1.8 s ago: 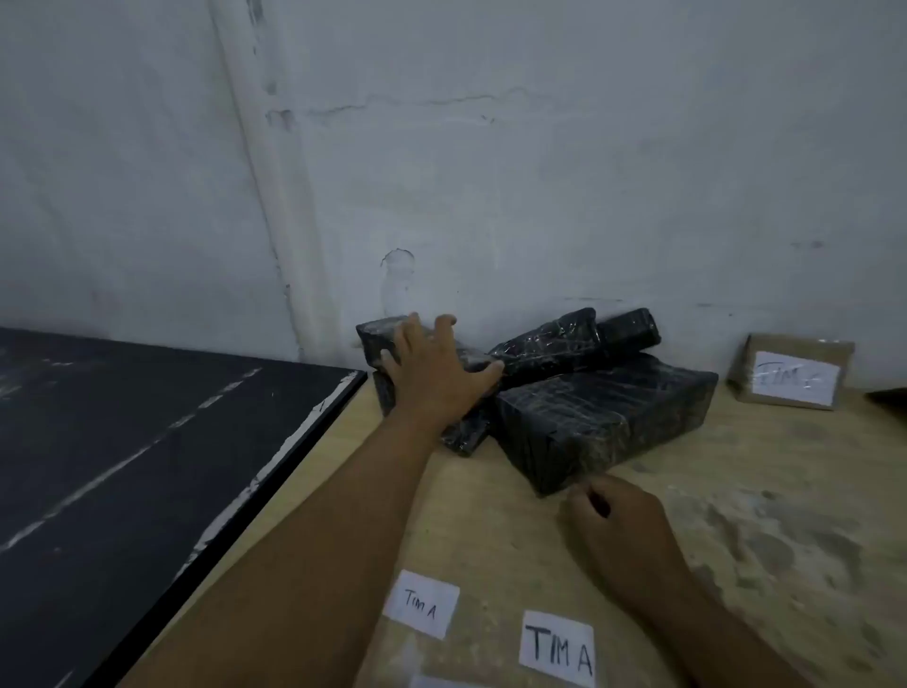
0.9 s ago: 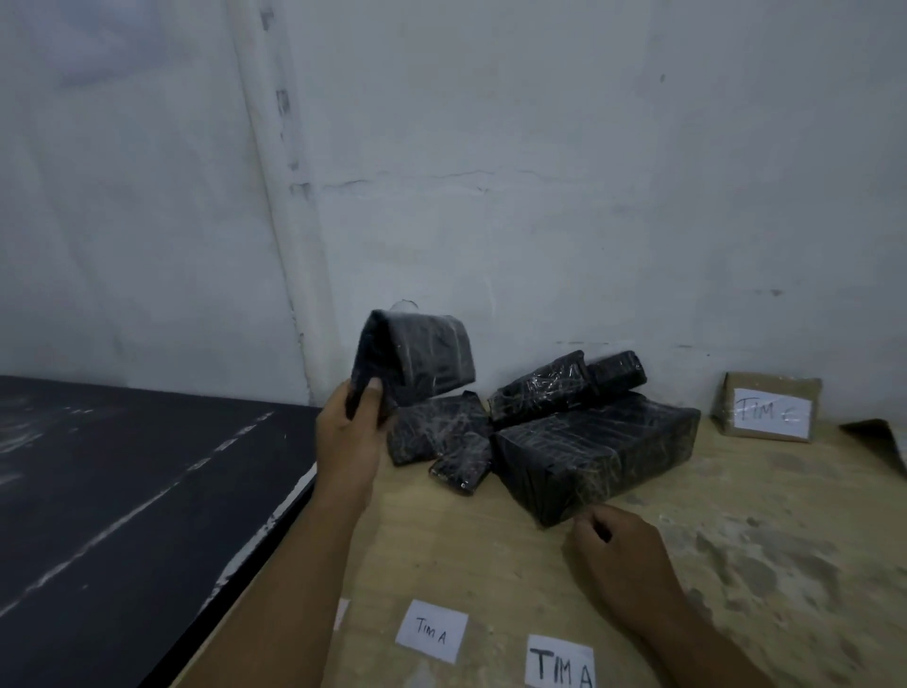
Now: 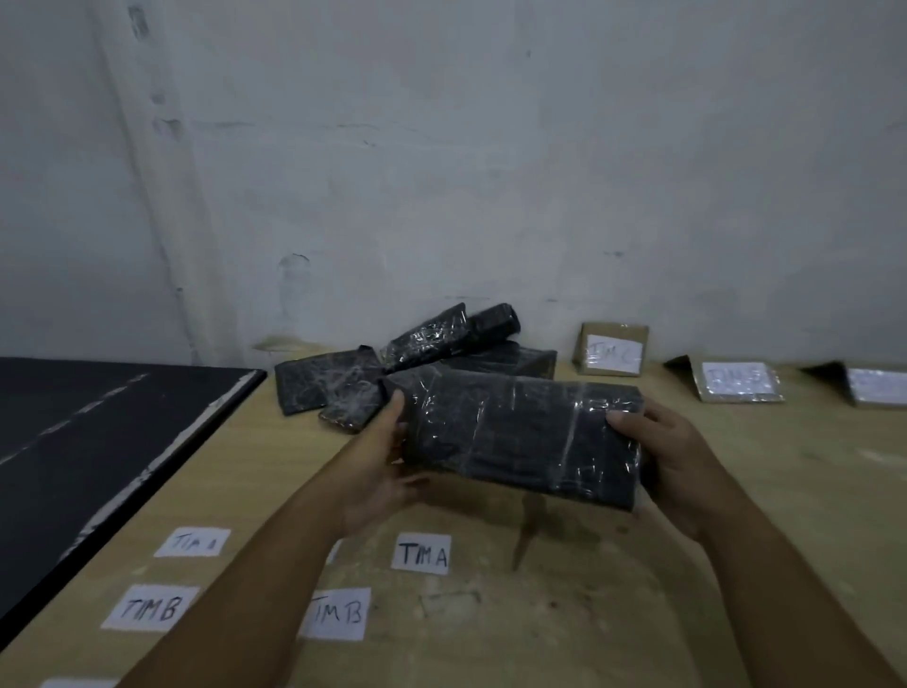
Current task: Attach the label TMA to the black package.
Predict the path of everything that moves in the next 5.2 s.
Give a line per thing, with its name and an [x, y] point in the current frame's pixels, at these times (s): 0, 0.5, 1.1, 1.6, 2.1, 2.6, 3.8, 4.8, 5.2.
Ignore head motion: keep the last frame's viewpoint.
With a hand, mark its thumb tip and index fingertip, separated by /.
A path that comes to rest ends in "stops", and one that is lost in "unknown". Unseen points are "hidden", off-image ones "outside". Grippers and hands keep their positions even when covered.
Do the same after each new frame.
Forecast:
black wrapped triangular package: [516, 433] [526, 449] [548, 460] [548, 460] [548, 460] [548, 460] [548, 460] [576, 488] [600, 495]
white label with bold TIM A lettering: [422, 553] [422, 553] [422, 553] [422, 553] [422, 553] [424, 553] [525, 516] [661, 446] [735, 462]
left hand: [414, 394]/[451, 421] [462, 460]/[451, 432] [400, 484]/[407, 478] [400, 486]/[406, 487] [416, 515]/[411, 529] [402, 497]/[408, 514] [460, 515]/[466, 515] [555, 421]/[540, 441] [621, 421]/[619, 393]
right hand: [604, 419]/[592, 400] [596, 450]/[594, 408] [445, 536]/[442, 526] [441, 536]/[441, 538] [431, 527]/[437, 534] [427, 530]/[429, 533] [542, 506]/[541, 514] [676, 431]/[669, 428] [758, 443]/[751, 433]

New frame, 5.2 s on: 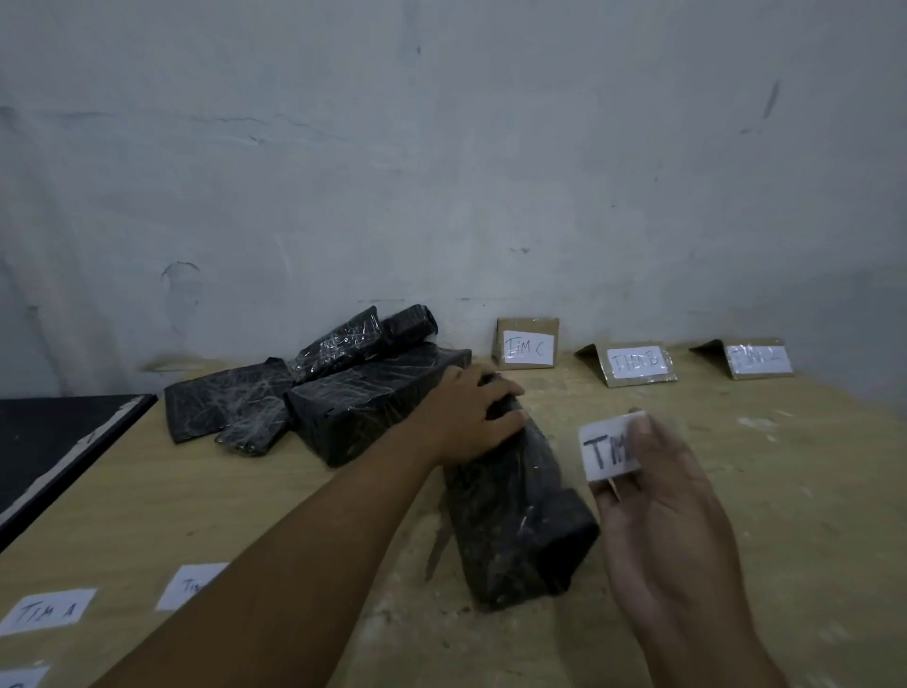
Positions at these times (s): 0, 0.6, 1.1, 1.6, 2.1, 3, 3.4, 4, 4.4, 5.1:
black wrapped triangular package: [510, 489] [493, 479] stops
white label with bold TIM A lettering: [614, 447] [534, 468] [507, 489] [507, 487] [507, 489] [502, 484] stops
left hand: [524, 415]/[523, 387] [493, 425]/[458, 417] [492, 425]/[494, 418] [509, 469]/[500, 409] [515, 443]/[503, 411] [472, 502]/[493, 404] [472, 503]/[495, 400] [464, 511]/[474, 419] [458, 508]/[476, 431] [458, 504]/[478, 436]
right hand: [632, 426]/[626, 417] [554, 453]/[546, 447] [522, 480]/[527, 473] [522, 474]/[519, 472] [524, 478]/[517, 478] [526, 470]/[529, 468] [531, 466]/[535, 469] [477, 493]/[602, 453] [462, 498]/[603, 450] [544, 488]/[589, 447]

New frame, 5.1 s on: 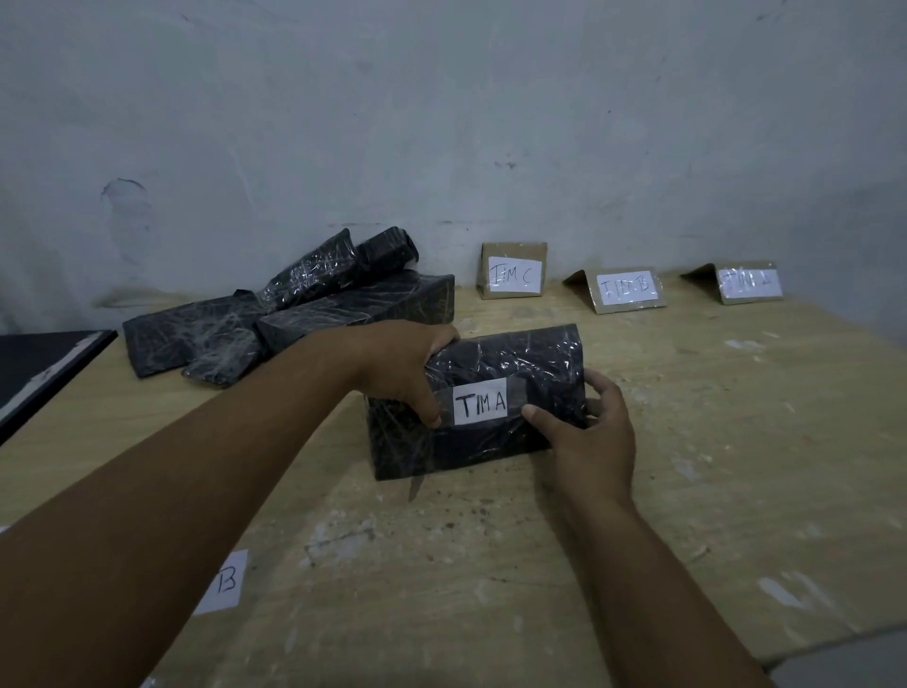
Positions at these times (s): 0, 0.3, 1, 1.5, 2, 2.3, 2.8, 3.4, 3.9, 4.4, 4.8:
left hand: [440, 426]/[461, 358] [442, 428]/[456, 357] [449, 428]/[465, 351] [444, 429]/[460, 348] [442, 435]/[459, 344] [447, 423]/[459, 352] [449, 393]/[465, 362] [442, 398]/[463, 365] [444, 398]/[464, 365] [482, 395]/[458, 357] [463, 417]/[457, 350]
right hand: [530, 409]/[577, 367] [470, 409]/[587, 360] [482, 402]/[582, 364] [532, 388]/[579, 362] [438, 400]/[591, 337] [482, 384]/[587, 357] [525, 376]/[578, 362] [519, 370]/[579, 356] [508, 371]/[570, 358] [491, 380]/[576, 361] [485, 396]/[575, 359]

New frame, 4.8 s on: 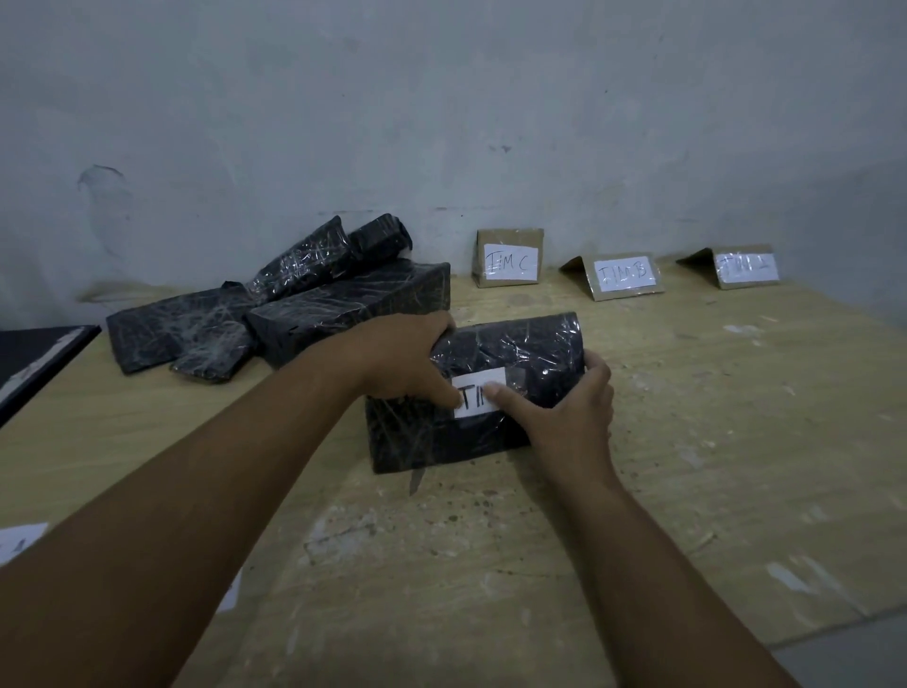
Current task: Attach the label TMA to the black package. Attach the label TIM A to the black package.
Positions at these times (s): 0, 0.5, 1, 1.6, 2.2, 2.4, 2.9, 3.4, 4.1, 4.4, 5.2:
black wrapped triangular package: [476, 392] [475, 391] [475, 390] [477, 386] [470, 382] [473, 377] [473, 370] [526, 353] [572, 334] [614, 307] [614, 307]
white label with bold TIM A lettering: [480, 392] [478, 392] [479, 392] [480, 391] [475, 385] [475, 384] [482, 373] [553, 349] [592, 327] hidden hidden
left hand: [464, 408]/[456, 340] [455, 401]/[456, 347] [462, 364]/[456, 333] [457, 416]/[453, 318] [443, 381]/[441, 315] [442, 411]/[404, 306] [419, 374]/[376, 306] [492, 468]/[434, 343] [410, 417]/[408, 409] [410, 417]/[408, 405] [335, 264]/[317, 223]
right hand: [486, 386]/[576, 347] [521, 386]/[572, 357] [474, 379]/[573, 353] [465, 386]/[589, 346] [505, 367]/[572, 349] [465, 395]/[577, 351] [528, 390]/[562, 330] [462, 354]/[464, 320] [457, 399]/[469, 399] [483, 390]/[505, 368] [390, 355]/[403, 335]

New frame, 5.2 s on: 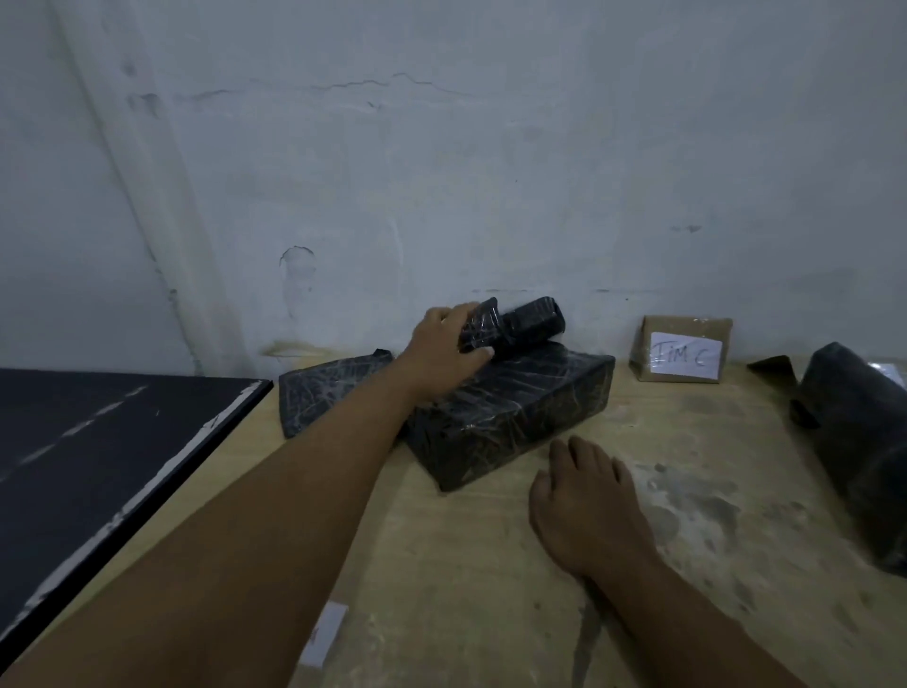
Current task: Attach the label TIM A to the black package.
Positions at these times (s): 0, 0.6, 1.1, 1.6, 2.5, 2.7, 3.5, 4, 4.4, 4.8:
slim flat black wrapped package: [453, 335] [452, 322] [436, 467] [506, 589] [551, 583] stops
white label with small TIM A lettering: [320, 634] [320, 634] [320, 634] [320, 634] [320, 634] [320, 634] [320, 634] [305, 601] [332, 582] [418, 553]
left hand: [490, 352]/[475, 307] [486, 337]/[463, 286] [503, 447]/[492, 434] [573, 655]/[554, 507] [269, 537]/[271, 555] [268, 536]/[264, 560] [295, 589]/[308, 582] [293, 582]/[298, 589] [291, 584]/[296, 581] [375, 548]/[378, 547]
right hand: [542, 465]/[554, 437] [540, 467]/[553, 435] [549, 481]/[555, 473] [579, 521]/[567, 546] [408, 558]/[428, 561] [335, 594]/[350, 595] [336, 612]/[343, 607] [303, 576]/[316, 602] [345, 551]/[352, 585] [449, 532]/[438, 557]

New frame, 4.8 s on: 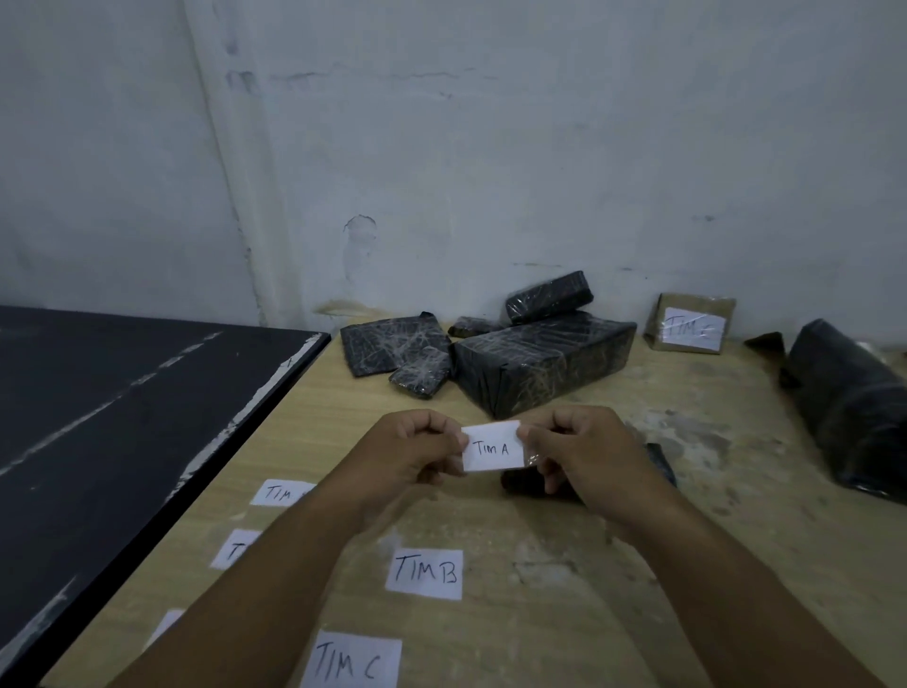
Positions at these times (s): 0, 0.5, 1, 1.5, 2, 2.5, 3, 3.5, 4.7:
white label with small TIM A lettering: [492, 447] [571, 433] [588, 438] [584, 455] stops
left hand: [463, 439]/[461, 442] [539, 434]/[536, 443] [554, 427]/[535, 441] [550, 435]/[534, 452] [550, 442]/[529, 461] [557, 455]/[550, 455] [540, 432]/[545, 449] [555, 479]/[556, 458] [560, 441]/[563, 448]
right hand: [523, 426]/[515, 442] [602, 427]/[604, 449] [619, 435]/[622, 450] [613, 456]/[635, 466] [614, 455]/[623, 467] [627, 463]/[635, 482] [623, 456]/[622, 470] [624, 462]/[622, 476] [635, 446]/[637, 466]

